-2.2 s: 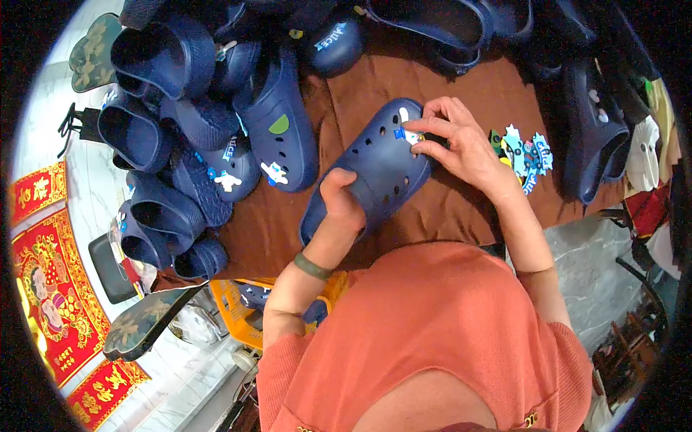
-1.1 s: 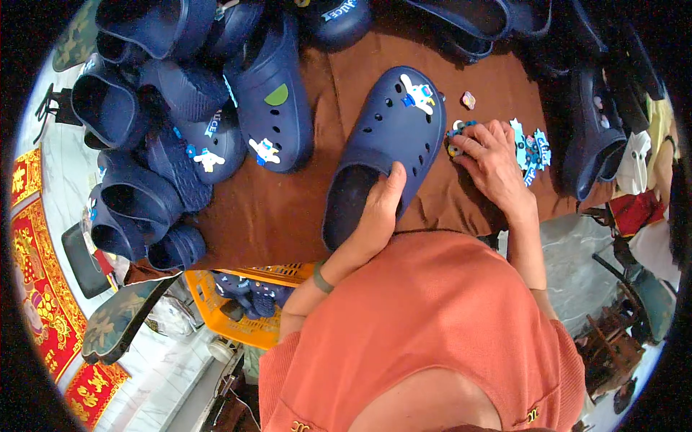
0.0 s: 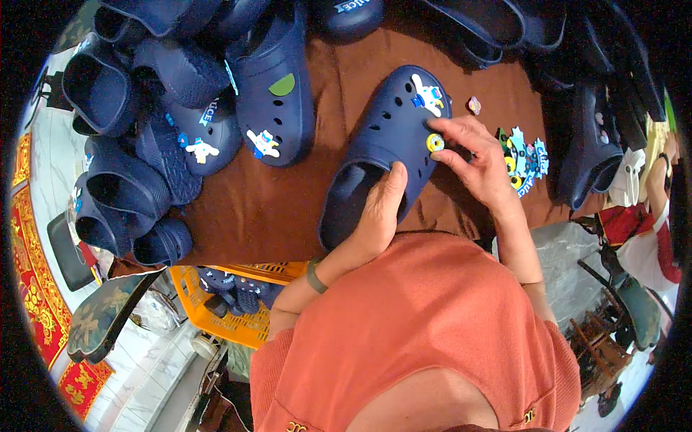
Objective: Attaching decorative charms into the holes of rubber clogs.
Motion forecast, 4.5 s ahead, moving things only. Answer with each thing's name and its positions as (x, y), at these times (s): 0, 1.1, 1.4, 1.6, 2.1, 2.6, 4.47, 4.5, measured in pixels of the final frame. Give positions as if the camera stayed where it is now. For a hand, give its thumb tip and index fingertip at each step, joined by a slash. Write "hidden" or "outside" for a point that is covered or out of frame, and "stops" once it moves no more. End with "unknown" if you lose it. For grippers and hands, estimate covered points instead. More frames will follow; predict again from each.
round yellow charm: (435, 143) (440, 149) (432, 146) (434, 141) (451, 142) (450, 143) (432, 153) (430, 153)
right hand: (436, 154)/(440, 136) (437, 159)/(450, 146) (428, 157)/(447, 146) (426, 152)/(445, 144) (453, 155)/(450, 137) (457, 156)/(461, 146) (436, 160)/(435, 145) (436, 158)/(435, 144)

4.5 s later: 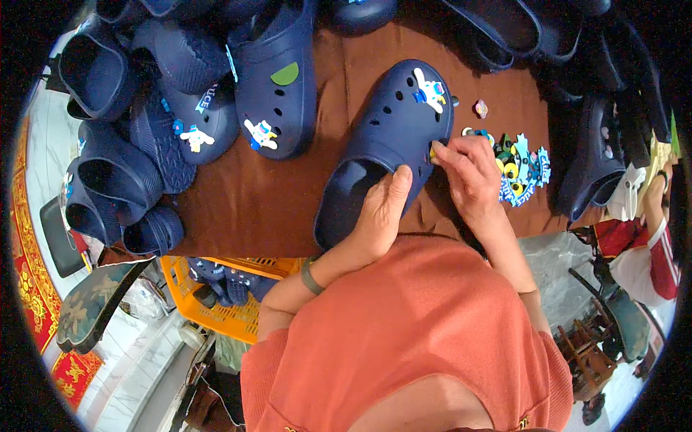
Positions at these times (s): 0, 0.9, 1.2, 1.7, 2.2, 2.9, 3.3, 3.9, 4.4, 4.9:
round yellow charm: (434, 154) (437, 152) (433, 149) (436, 149) (435, 148) (426, 141) (428, 142) stops
white cartoon bunny charm: (430, 91) (430, 91) (430, 91) (427, 91) (429, 91) (414, 84) (429, 92) (423, 84) stops
left hand: (402, 165)/(420, 159) (404, 165)/(425, 163) (406, 170)/(421, 170) (410, 180)/(413, 162) (417, 171)/(426, 157) (414, 172)/(418, 159) (370, 132)/(387, 123) (375, 163)/(374, 123) (376, 135)/(412, 150) (403, 164)/(408, 156)
right hand: (439, 160)/(439, 145) (444, 163)/(446, 146) (443, 152)/(444, 141) (439, 160)/(445, 142) (449, 170)/(442, 147) (427, 172)/(436, 145) (520, 161)/(523, 155) (483, 158)/(482, 142) (425, 171)/(420, 160) (428, 173)/(424, 159)

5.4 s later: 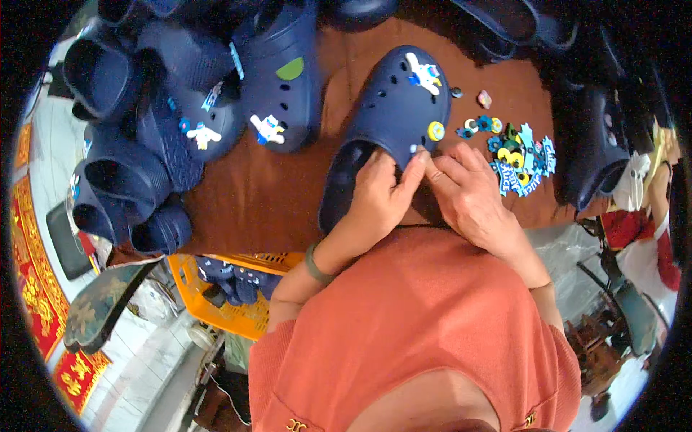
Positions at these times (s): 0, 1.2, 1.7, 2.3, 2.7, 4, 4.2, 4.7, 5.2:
navy rubber clog: (389, 130) (382, 178) (368, 186) (366, 186) (368, 184) (385, 180) (374, 184) (374, 189) (393, 167)
round yellow charm: (436, 131) (423, 211) (421, 210) (422, 211) (422, 210) (424, 210) (424, 210) (429, 210) hidden
small white heart charm: (415, 149) (395, 217) (395, 217) (396, 217) (395, 216) (396, 215) (397, 215) (404, 215) (379, 214)
round yellow charm: hidden (496, 128) (440, 137) (435, 144) (431, 144) (434, 142) (434, 142) (423, 142) (412, 142)
white cartoon bunny charm: (424, 73) (455, 164) (453, 167) (455, 165) (453, 162) (457, 164) (457, 164) (447, 160) (440, 157)
left hand: (423, 160)/(419, 150) (400, 178)/(409, 152) (401, 180)/(413, 155) (403, 181)/(415, 156) (402, 175)/(416, 157) (398, 166)/(412, 159) (384, 164)/(397, 155) (377, 173)/(376, 135) (361, 150)/(381, 154)
right hand: (438, 188)/(421, 157) (499, 134)/(503, 120) (448, 138)/(444, 127) (447, 146)/(431, 129) (440, 140)/(419, 128) (492, 129)/(493, 113) (493, 127)/(498, 110) (420, 153)/(413, 146) (386, 194)/(385, 175)

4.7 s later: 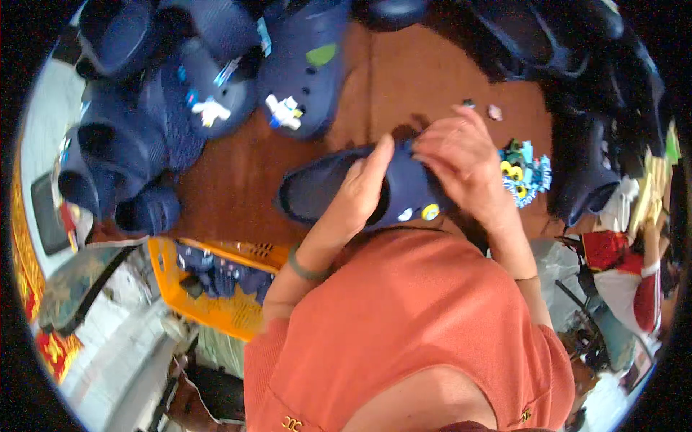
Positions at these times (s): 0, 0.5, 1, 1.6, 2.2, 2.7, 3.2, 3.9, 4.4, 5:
navy rubber clog: (384, 186) (382, 166) (377, 178) (393, 163) (476, 90) hidden hidden (652, 112) stops
navy rubber clog: (84, 192) (84, 192) (84, 192) (84, 192) (84, 192) (84, 192) (84, 192) (81, 164) (40, 200) (385, 99)
round yellow charm: (430, 212) hidden hidden (430, 204) (497, 150) hidden hidden hidden hidden hidden
small white heart charm: (405, 215) (379, 213) (385, 215) (399, 205) (456, 169) hidden hidden hidden hidden hidden
round yellow charm: (428, 147) (417, 147) (431, 142) (453, 135) (453, 39) hidden hidden hidden hidden hidden
blue flower charm: hidden hidden hidden (411, 132) (409, 71) hidden hidden hidden hidden hidden
white cartoon bunny charm: (449, 166) (441, 164) (449, 165) (473, 163) (498, 60) hidden hidden hidden hidden hidden
left hand: (383, 171)/(385, 136) (369, 148)/(386, 155) (373, 150)/(388, 161) (407, 192)/(408, 178) (425, 148)/(463, 115) (398, 209)/(462, 170) (121, 188)/(119, 183) (88, 179)/(76, 193) (85, 193)/(82, 197) (292, 192)/(258, 185)
right hand: (427, 156)/(423, 149) (389, 193)/(389, 175) (394, 184)/(392, 166) (479, 166)/(493, 126) (401, 209)/(418, 142) unknown

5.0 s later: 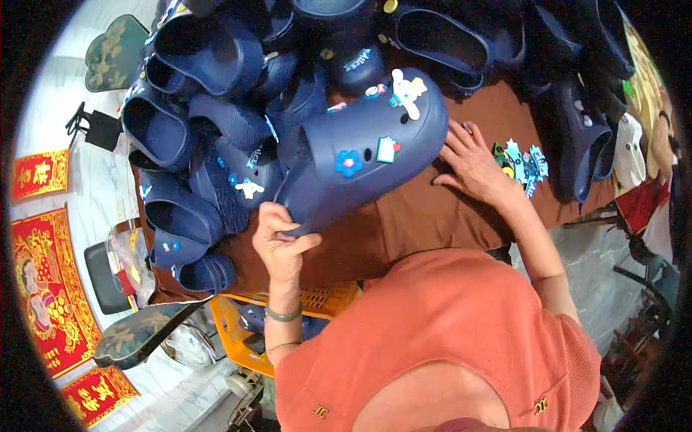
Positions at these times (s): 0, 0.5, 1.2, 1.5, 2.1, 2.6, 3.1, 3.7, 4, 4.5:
navy rubber clog: (362, 151) (397, 180) (394, 182) (396, 180) (392, 179) (396, 175) (393, 177) (384, 184) stops
white cartoon bunny charm: (407, 93) (437, 155) (440, 158) (438, 156) (439, 153) (438, 154) (439, 152) (439, 157) (445, 125) (460, 137)
swirl lollipop charm: (375, 91) (415, 151) stops
swirl lollipop charm: (337, 107) (386, 163) (391, 161) stops
white and teal cake charm: (387, 150) (425, 199) stops
left hand: (319, 235)/(292, 232) (355, 253)/(347, 246) (408, 169)/(420, 159) (404, 167)/(417, 157) (405, 168)/(414, 156) (406, 170)/(412, 158) (405, 166)/(413, 154) (395, 159)/(412, 155) (397, 158)/(415, 155) (382, 150)/(414, 151)
right hand: (440, 173)/(432, 135) (489, 141)/(487, 134) (435, 184)/(421, 142) (435, 175)/(431, 132) (509, 105)/(503, 89) (522, 96)/(517, 85) (504, 128)/(502, 116) (438, 180)/(421, 141) (437, 132)/(440, 125) (447, 160)/(441, 122)

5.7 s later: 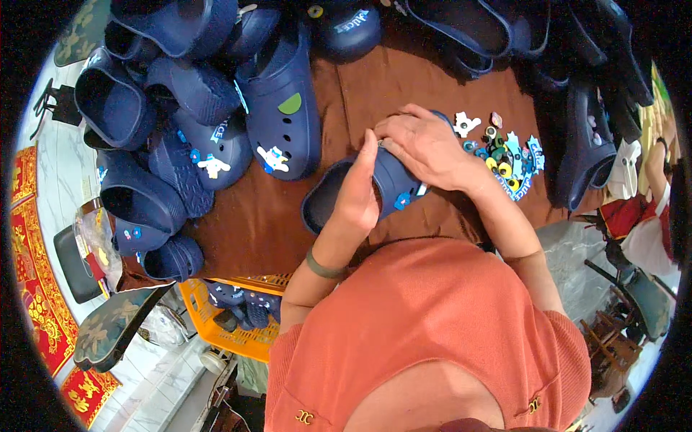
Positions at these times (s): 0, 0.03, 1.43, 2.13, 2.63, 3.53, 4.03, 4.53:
navy rubber clog: (381, 176) (381, 176) (380, 178) (383, 180) (376, 181) (364, 139) stops
white and teal cake charm: (422, 189) (422, 190) (423, 191) (422, 191) (421, 192) (402, 145) hidden hidden
left hand: (368, 128)/(401, 129) (365, 127)/(399, 129) (355, 127)/(398, 130) (354, 135)/(395, 139) (361, 134)/(401, 136) (371, 127)/(381, 126) (379, 132)/(387, 129) (374, 130)/(380, 121)
right hand: (387, 143)/(382, 135) (383, 149)/(378, 139) (379, 150)/(384, 139) (386, 165)/(388, 150) (416, 127)/(418, 107) (397, 152)/(389, 122) (401, 147)/(400, 125) (396, 140)/(390, 116)

